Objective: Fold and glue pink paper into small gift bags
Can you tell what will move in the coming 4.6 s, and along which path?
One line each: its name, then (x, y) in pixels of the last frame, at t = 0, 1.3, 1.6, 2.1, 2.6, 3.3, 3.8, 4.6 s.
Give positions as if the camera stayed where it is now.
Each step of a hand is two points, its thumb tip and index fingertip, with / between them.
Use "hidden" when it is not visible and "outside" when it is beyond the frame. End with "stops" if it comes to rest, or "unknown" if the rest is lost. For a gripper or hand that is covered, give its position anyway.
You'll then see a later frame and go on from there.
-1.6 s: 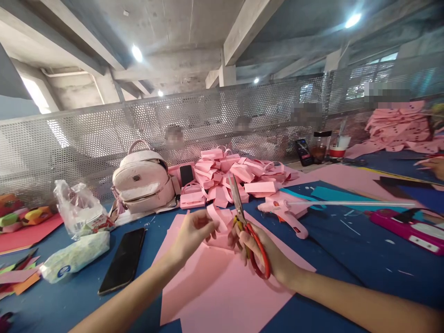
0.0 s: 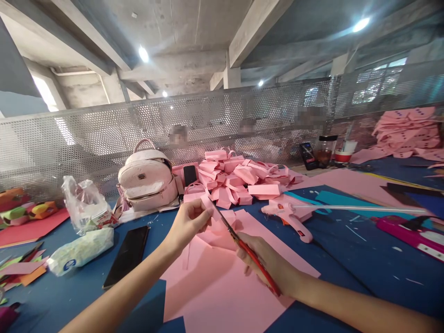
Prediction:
pink paper strip: (210, 207) (212, 211) (212, 208) (212, 211) (212, 214) (215, 216) (216, 218) (209, 221)
left hand: (218, 206)/(208, 219) (214, 204)/(206, 221) (221, 210)/(211, 227) (218, 209)/(210, 227) (212, 206)/(207, 225) (216, 212)/(214, 241) (216, 211)/(215, 242) (212, 204)/(205, 227)
right hand: (230, 247)/(243, 257) (230, 248)/(240, 257) (232, 246)/(241, 259) (227, 246)/(240, 259) (232, 246)/(238, 260) (229, 249)/(238, 264) stops

